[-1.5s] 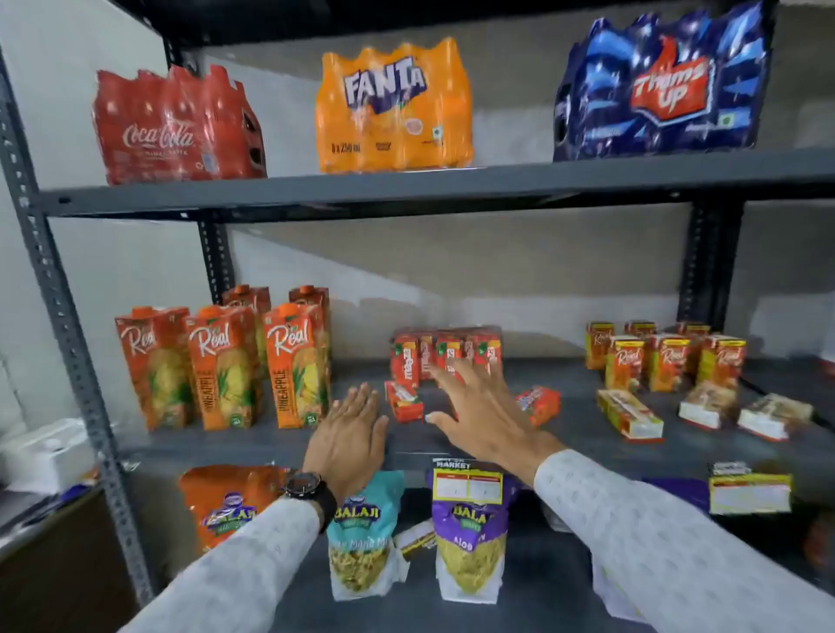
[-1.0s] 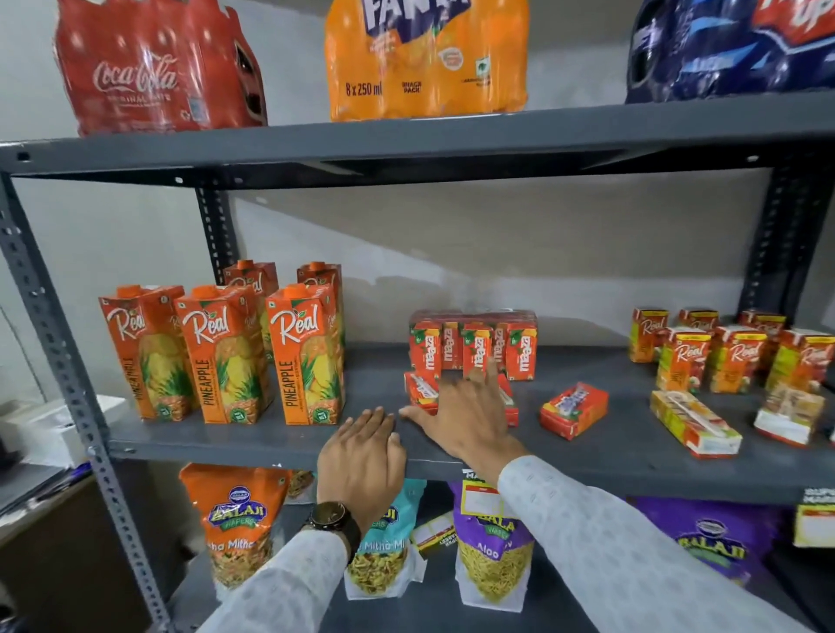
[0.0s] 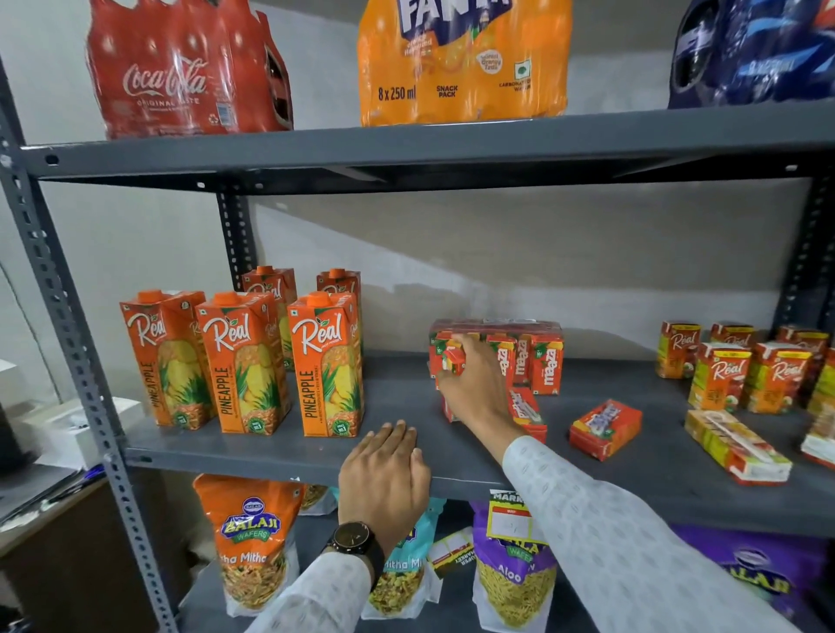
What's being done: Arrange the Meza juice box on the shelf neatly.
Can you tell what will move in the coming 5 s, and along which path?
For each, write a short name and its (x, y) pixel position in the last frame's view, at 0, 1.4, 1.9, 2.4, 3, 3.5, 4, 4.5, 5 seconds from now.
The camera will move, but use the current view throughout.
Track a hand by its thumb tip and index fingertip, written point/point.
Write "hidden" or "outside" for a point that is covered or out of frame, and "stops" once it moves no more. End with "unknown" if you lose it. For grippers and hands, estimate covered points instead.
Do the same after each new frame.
small red Maaza juice box: (451, 368) (452, 372) (446, 385) stops
small red Maaza juice box: (527, 412) (527, 412) (527, 412) (516, 406) (503, 398) (496, 392) (505, 378) (504, 386) (500, 387)
left hand: (414, 456)/(411, 445) (414, 455)/(411, 443) (415, 454)/(411, 443) (416, 455)/(411, 443) (433, 448)/(422, 432) (432, 451)/(423, 433) (431, 454)/(423, 439) (432, 450)/(423, 431) (434, 451)/(423, 431)
right hand: (438, 373)/(452, 341) (432, 385)/(467, 355) (443, 381)/(460, 352) (477, 375)/(481, 351) (509, 420)/(528, 381) (503, 384)/(481, 341) (483, 395)/(523, 351) (495, 384)/(521, 361) (512, 381)/(530, 342)

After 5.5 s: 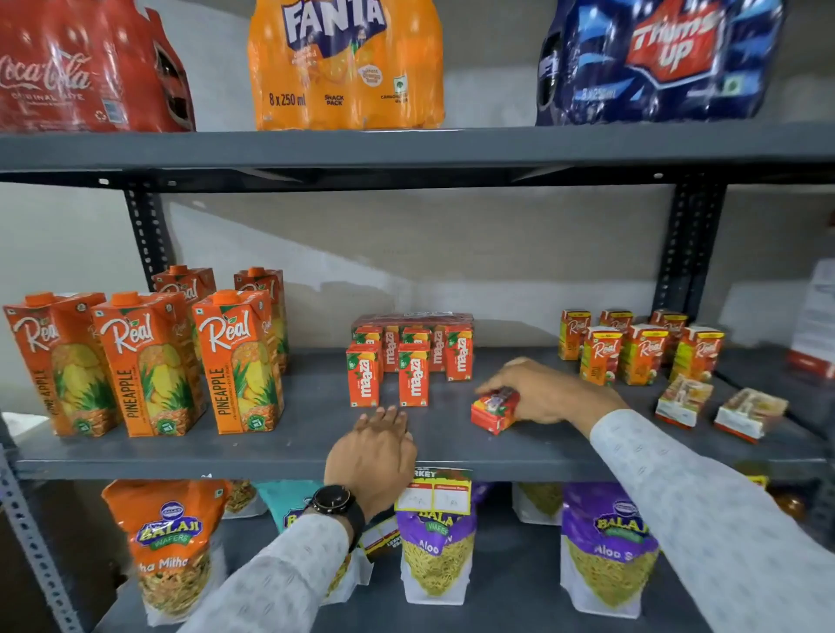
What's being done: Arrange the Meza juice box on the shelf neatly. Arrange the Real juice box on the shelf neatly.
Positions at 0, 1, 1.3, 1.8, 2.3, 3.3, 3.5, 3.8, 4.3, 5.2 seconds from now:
small red Maaza juice box: (496, 409) (463, 368) stops
small orange Real juice box: (750, 414) (750, 414) (750, 414) (750, 414) (750, 414) (761, 416) (756, 378) (775, 365) (772, 367) (767, 374)
left hand: (406, 434)/(401, 411) (404, 437)/(402, 418) (404, 436)/(402, 416) (405, 434)/(403, 415) (406, 435)/(406, 416) (566, 424)/(544, 405) (567, 426)/(548, 404) (572, 429)/(547, 405) (568, 428)/(548, 404) (576, 424)/(552, 401)
right hand: (512, 416)/(479, 388) (437, 372)/(480, 357) (450, 373)/(472, 357) (447, 374)/(475, 358) (457, 389)/(487, 358) (755, 424)/(725, 399) (725, 403)/(740, 369) (710, 370)/(764, 368) (713, 375)/(756, 365) (732, 380)/(765, 359)

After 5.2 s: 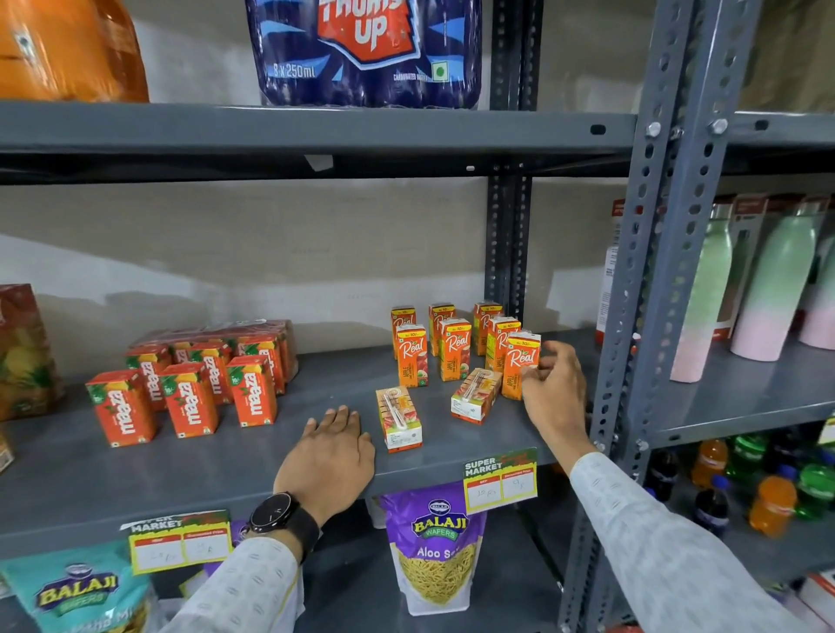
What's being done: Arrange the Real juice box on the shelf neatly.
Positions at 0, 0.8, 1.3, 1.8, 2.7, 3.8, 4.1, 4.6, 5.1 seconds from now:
small orange Real juice box: (476, 394) (476, 394) (464, 412) (468, 365) (462, 365) (476, 378) (479, 371) (471, 363) (466, 365)
right hand: (520, 369)/(547, 346) (489, 359)/(504, 364) (443, 396)/(472, 374) (452, 387)/(484, 356) (447, 381)/(477, 356) (479, 364)/(445, 353) (492, 358)/(503, 325) (450, 382)/(488, 356) (375, 412)/(422, 428)

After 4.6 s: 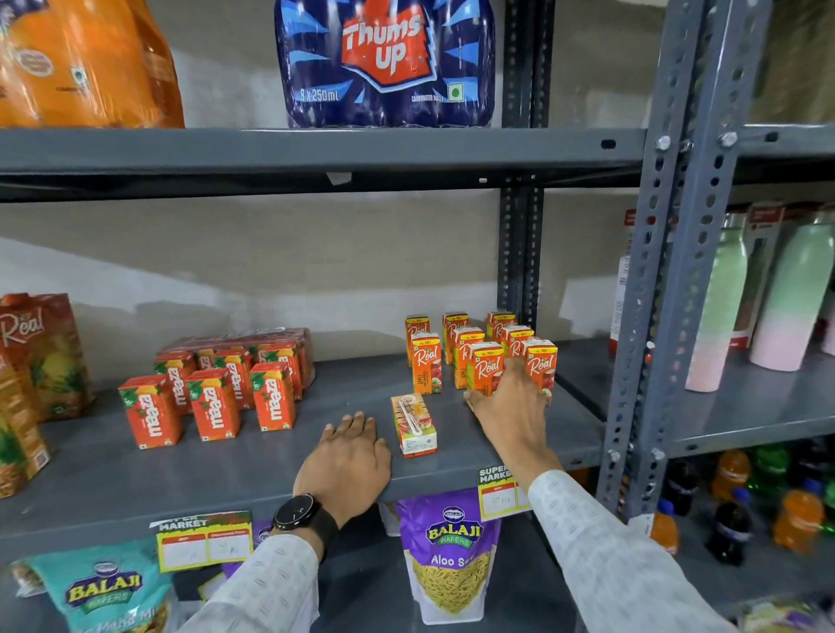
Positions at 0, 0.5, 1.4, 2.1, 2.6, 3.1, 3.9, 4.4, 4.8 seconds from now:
small orange Real juice box: (414, 424) (410, 418) (422, 389) (421, 379) (429, 376) (430, 374) (430, 376) (431, 378) (432, 384)
left hand: (378, 441)/(371, 416) (378, 442)/(370, 418) (378, 441)/(369, 417) (376, 441)/(368, 417) (378, 439)/(370, 417) (378, 441)/(370, 418) (379, 440)/(370, 417) (378, 440)/(370, 417) (399, 420)/(389, 394)
right hand: (464, 389)/(502, 364) (391, 418)/(437, 434) (437, 379)/(403, 340) (398, 399)/(440, 364) (401, 398)/(446, 366) (418, 394)/(445, 366) (412, 398)/(448, 366) (415, 389)/(453, 357) (540, 376)/(552, 341)

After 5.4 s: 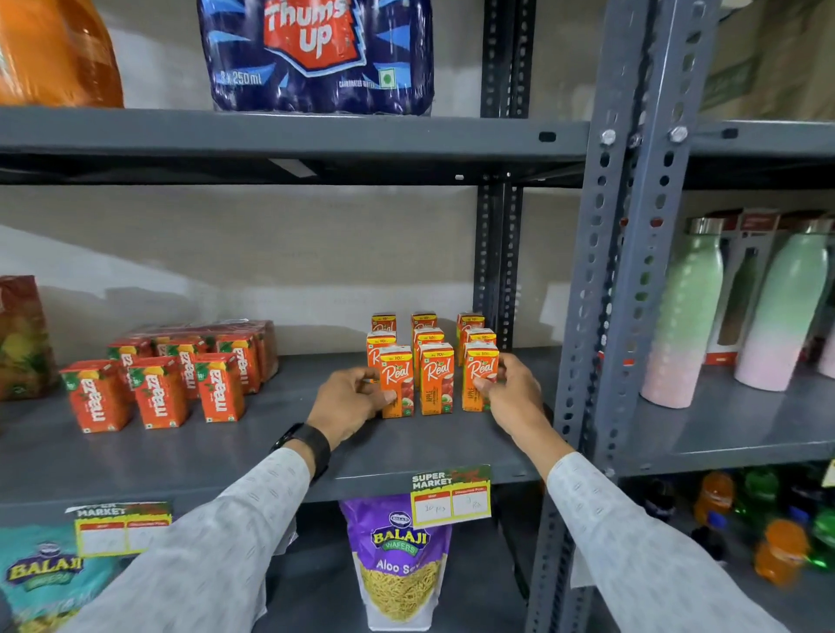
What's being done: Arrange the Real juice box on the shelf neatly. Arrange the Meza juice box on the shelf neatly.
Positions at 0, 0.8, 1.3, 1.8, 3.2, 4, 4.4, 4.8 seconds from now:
small orange Real juice box: (480, 377) (469, 377) (467, 401) (468, 417) (468, 416) (475, 414) stops
small orange Real juice box: (437, 378) (437, 378) (432, 404) (428, 422) stops
small orange Real juice box: (397, 381) (404, 380) (395, 405) (388, 421) (387, 419) (377, 422) stops
left hand: (396, 396)/(387, 379) (405, 393)/(396, 378) (394, 419)/(390, 404) (389, 437)/(381, 415) (403, 444)/(386, 420) (224, 372)/(220, 337) (65, 407)/(21, 367) (89, 409)/(92, 380)
right hand: (475, 375)/(486, 357) (460, 374)/(471, 356) (460, 404)/(468, 378) (456, 424)/(470, 388) (455, 441)/(472, 397) (318, 373)/(326, 333) (215, 397)/(247, 360) (207, 394)/(227, 369)

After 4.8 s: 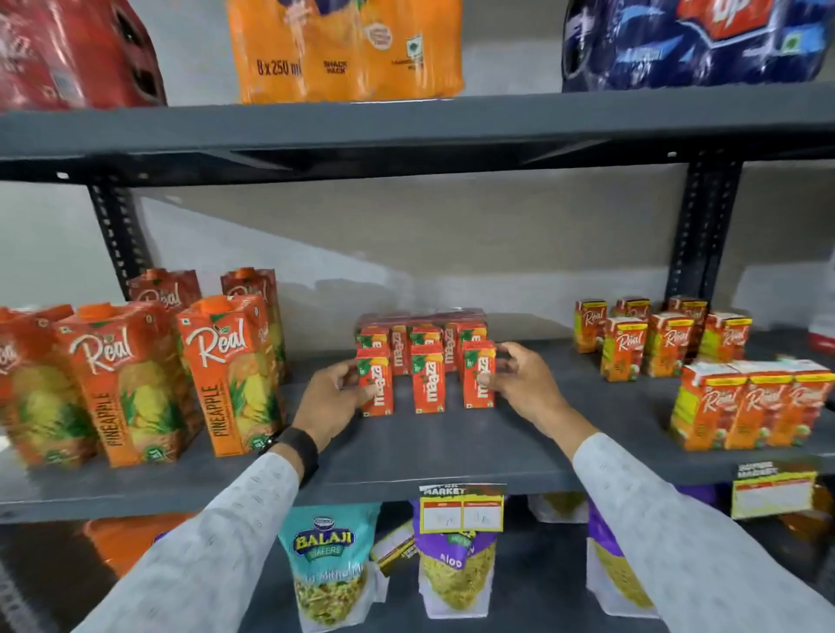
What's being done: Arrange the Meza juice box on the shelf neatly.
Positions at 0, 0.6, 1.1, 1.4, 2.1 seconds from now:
small red Maaza juice box: (376, 382) (396, 381) (392, 405) (390, 423) (388, 426)
small red Maaza juice box: (428, 378) (427, 379) (428, 403) (429, 422) (429, 424)
small red Maaza juice box: (479, 375) (460, 378) (465, 402) (469, 419) (471, 423)
left hand: (377, 394)/(375, 367) (399, 388)/(391, 365) (396, 414)/(390, 392) (394, 430)/(387, 410) (395, 444)/(386, 412)
right hand: (475, 380)/(484, 356) (457, 379)/(464, 357) (464, 407)/(471, 378) (467, 420)/(476, 389) (462, 436)/(479, 390)

